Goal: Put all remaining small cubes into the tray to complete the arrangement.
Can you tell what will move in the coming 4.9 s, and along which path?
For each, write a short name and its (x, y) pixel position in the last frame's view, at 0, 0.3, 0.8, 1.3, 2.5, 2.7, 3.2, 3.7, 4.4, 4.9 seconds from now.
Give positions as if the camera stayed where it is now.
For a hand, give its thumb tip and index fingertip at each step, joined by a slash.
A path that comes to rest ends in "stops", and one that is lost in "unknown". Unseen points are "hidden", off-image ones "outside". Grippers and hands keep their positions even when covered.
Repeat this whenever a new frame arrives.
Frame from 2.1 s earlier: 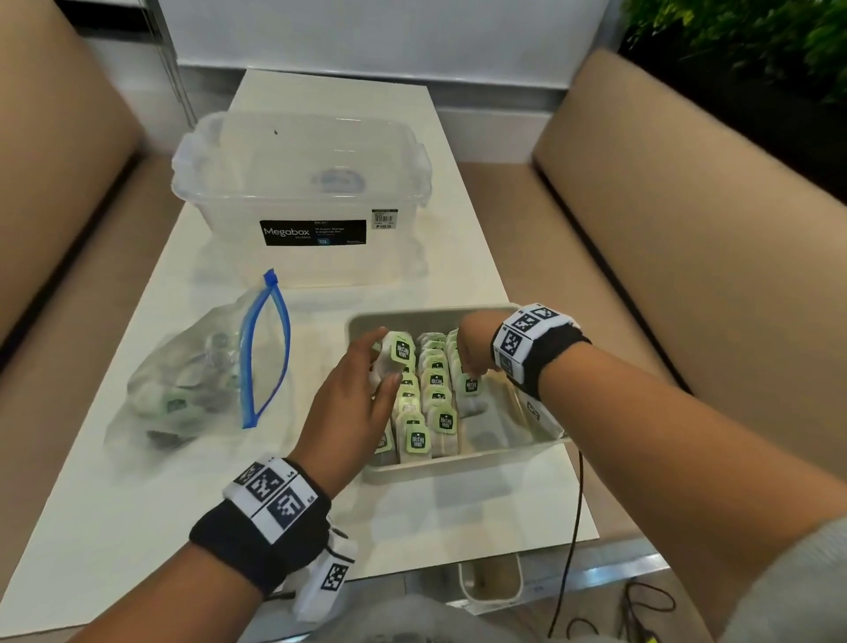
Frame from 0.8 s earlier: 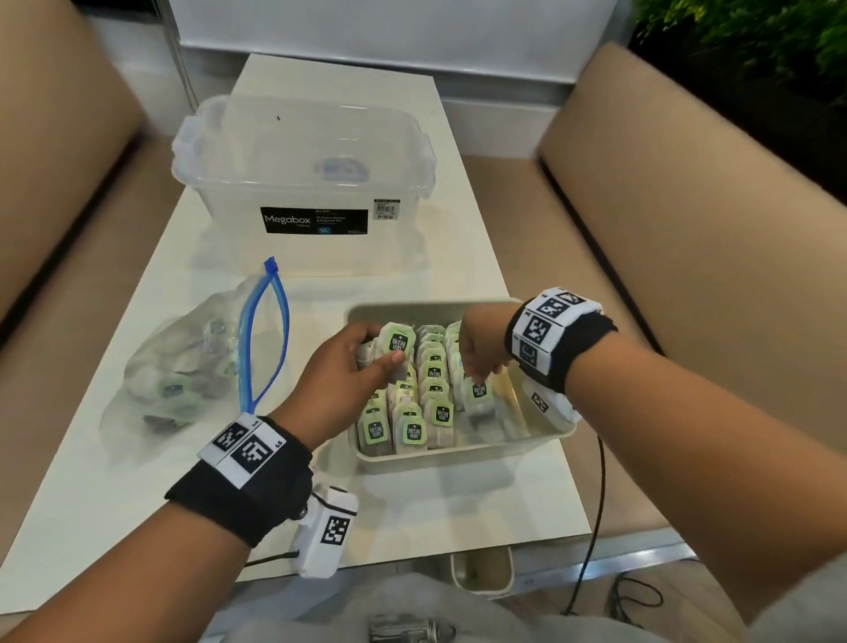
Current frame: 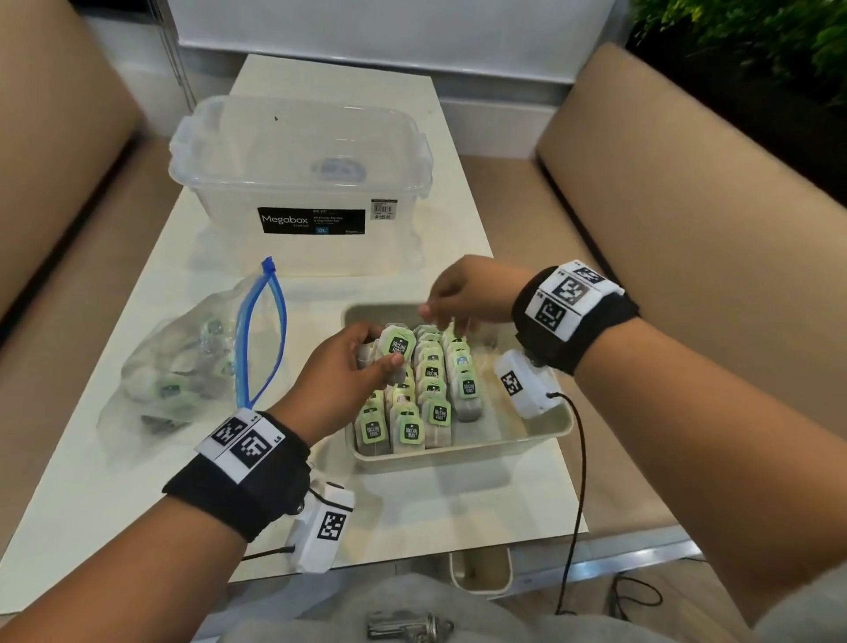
bunch of green-labelled white packets: (390, 346) (380, 352) (385, 352) (384, 353) (371, 352) (371, 350) (376, 353) (386, 350) hidden hidden
green-labelled white packet: hidden (398, 348) (455, 369) (471, 406) (468, 414) (468, 414) hidden hidden hidden hidden
green-labelled white packet: hidden hidden hidden hidden (410, 355) (449, 387) (474, 426) (468, 428) (468, 428) hidden
green-labelled white packet: hidden hidden hidden hidden hidden hidden hidden hidden (414, 367) (478, 429)
left hand: (401, 354)/(395, 340) (406, 363)/(394, 341) (387, 348)/(388, 345) (385, 348)/(386, 347) (393, 353)/(387, 337) (399, 352)/(386, 345) (389, 350)/(385, 348) (404, 352)/(401, 347) (354, 344)/(361, 342) (358, 380)/(341, 354)
right hand: (421, 311)/(433, 322) (400, 345)/(403, 333) (460, 355)/(457, 353) (479, 384)/(478, 381) (420, 342)/(419, 335) (457, 367)/(452, 370) (477, 409)/(476, 405) (435, 350)/(419, 347) (423, 353)/(422, 346) (481, 410)/(481, 410)

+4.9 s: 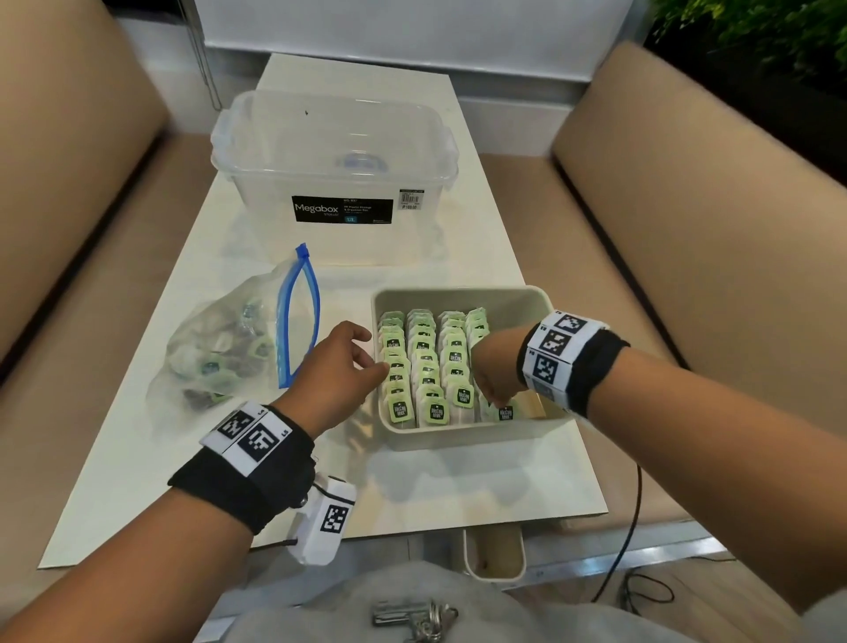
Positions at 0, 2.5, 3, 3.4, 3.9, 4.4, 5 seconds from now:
clear zip bag with blue seal: (234, 343) (232, 373) (247, 389) (253, 393) (259, 383) (264, 375) (234, 339)
green-labelled white packet: (502, 411) (481, 405) (481, 405) (481, 405) (481, 405) (481, 405) hidden
left hand: (389, 360)/(372, 335) (177, 420)/(173, 382) (174, 422)/(178, 383) (172, 421)/(175, 397) (204, 410)/(185, 388) (201, 382)/(197, 352) (164, 361)/(157, 338)
right hand: (505, 392)/(504, 393) (205, 387)/(199, 367) (222, 402)/(221, 383) unknown

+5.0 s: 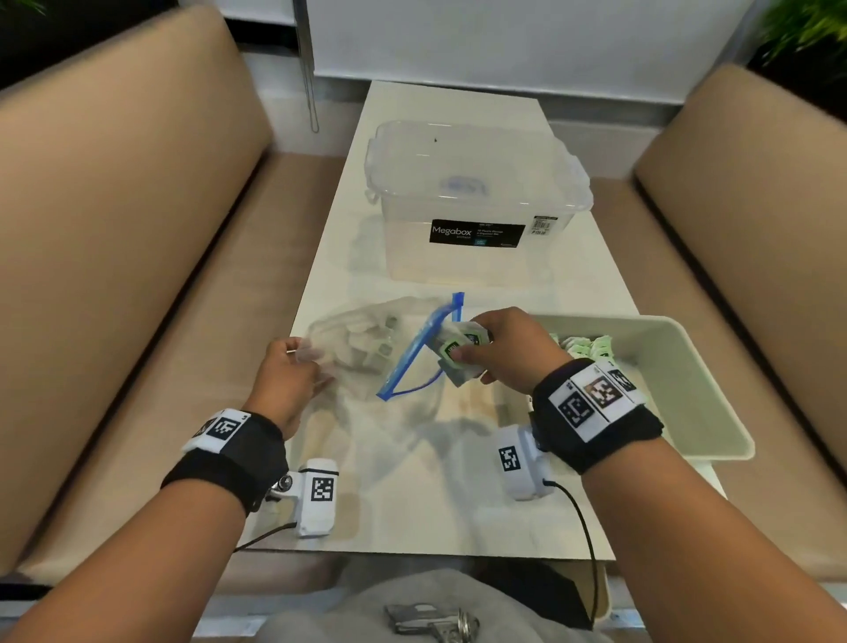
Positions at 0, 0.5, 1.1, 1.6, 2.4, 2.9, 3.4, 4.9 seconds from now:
bunch of green-labelled white packets: (459, 349) (492, 362) (532, 303) (599, 325) (572, 329) (567, 329) stops
green-labelled white packet: hidden hidden hidden hidden (654, 353) (629, 355) (626, 353) (641, 345)
left hand: (318, 367)/(314, 345) (306, 356)/(301, 335) (520, 236)/(550, 274) (598, 292)/(605, 308) (569, 324)/(575, 311) (564, 325)/(567, 311) (564, 326)/(563, 315) (563, 325)/(559, 314)
right hand: (453, 349)/(458, 350) (493, 370)/(497, 373) (523, 309)/(526, 306) (601, 322)/(624, 300) (671, 334)/(666, 333) (635, 340)/(642, 341) (641, 332)/(648, 332) (600, 423)/(594, 422)

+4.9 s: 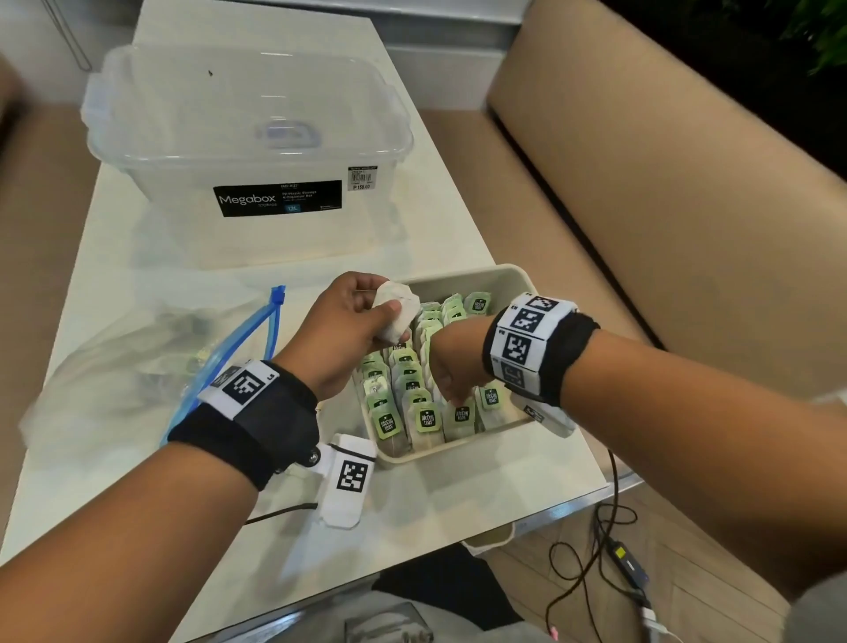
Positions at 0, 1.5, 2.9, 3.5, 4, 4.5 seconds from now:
left hand: (394, 300)/(390, 286) (394, 287)/(399, 296) (397, 289)/(404, 298) (386, 288)/(397, 285) (357, 314)/(347, 296) (357, 326)/(341, 298)
right hand: (454, 395)/(450, 393) (483, 276)/(476, 270) (494, 283)/(492, 280) (407, 301)/(393, 295) (500, 316)/(492, 306) (493, 304)/(493, 303)

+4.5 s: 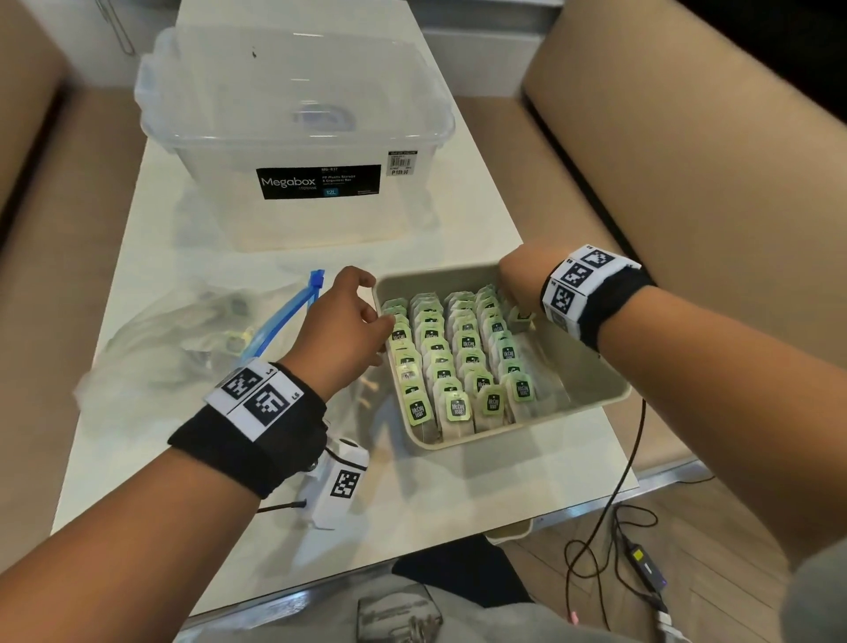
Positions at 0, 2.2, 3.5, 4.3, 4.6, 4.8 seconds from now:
green-labelled white packet: (521, 320) (550, 334) (432, 290) (515, 283) (536, 316) (528, 316)
left hand: (393, 312)/(378, 283) (399, 325)/(383, 306) (415, 273)/(422, 282) (397, 308)/(380, 290) (394, 327)/(376, 300) (397, 327)/(376, 301)
right hand: (528, 295)/(528, 295) (545, 323)/(548, 296) (436, 265)/(434, 269) (522, 251)/(518, 262) (561, 302)/(558, 291) (544, 310)/(544, 289)

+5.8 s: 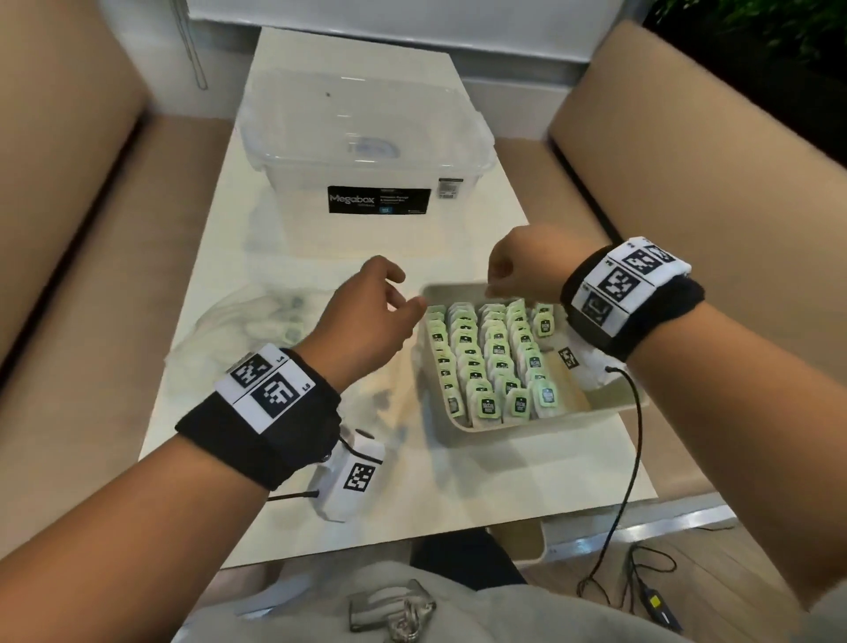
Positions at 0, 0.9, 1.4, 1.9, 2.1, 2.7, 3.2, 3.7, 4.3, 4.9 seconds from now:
clear zip bag with blue seal: (241, 334) (262, 362) (274, 380) (272, 391) (265, 390) (265, 374) (267, 361) (290, 341) stops
bunch of green-labelled white packets: hidden hidden hidden hidden hidden (300, 352) (375, 308) (380, 285) (426, 271) (461, 285)
green-labelled white packet: hidden hidden hidden hidden hidden hidden hidden hidden (454, 298) (513, 295)
left hand: (425, 293)/(405, 278) (209, 360)/(190, 342) (214, 380)/(207, 390) (209, 380)/(204, 379) (218, 365)/(216, 376) (197, 349)/(204, 360) (198, 350)/(207, 352) (307, 242)/(308, 229) (414, 253)/(415, 258) (465, 268)/(466, 274)
right hand: (485, 290)/(499, 291) (298, 346)/(272, 335) unknown

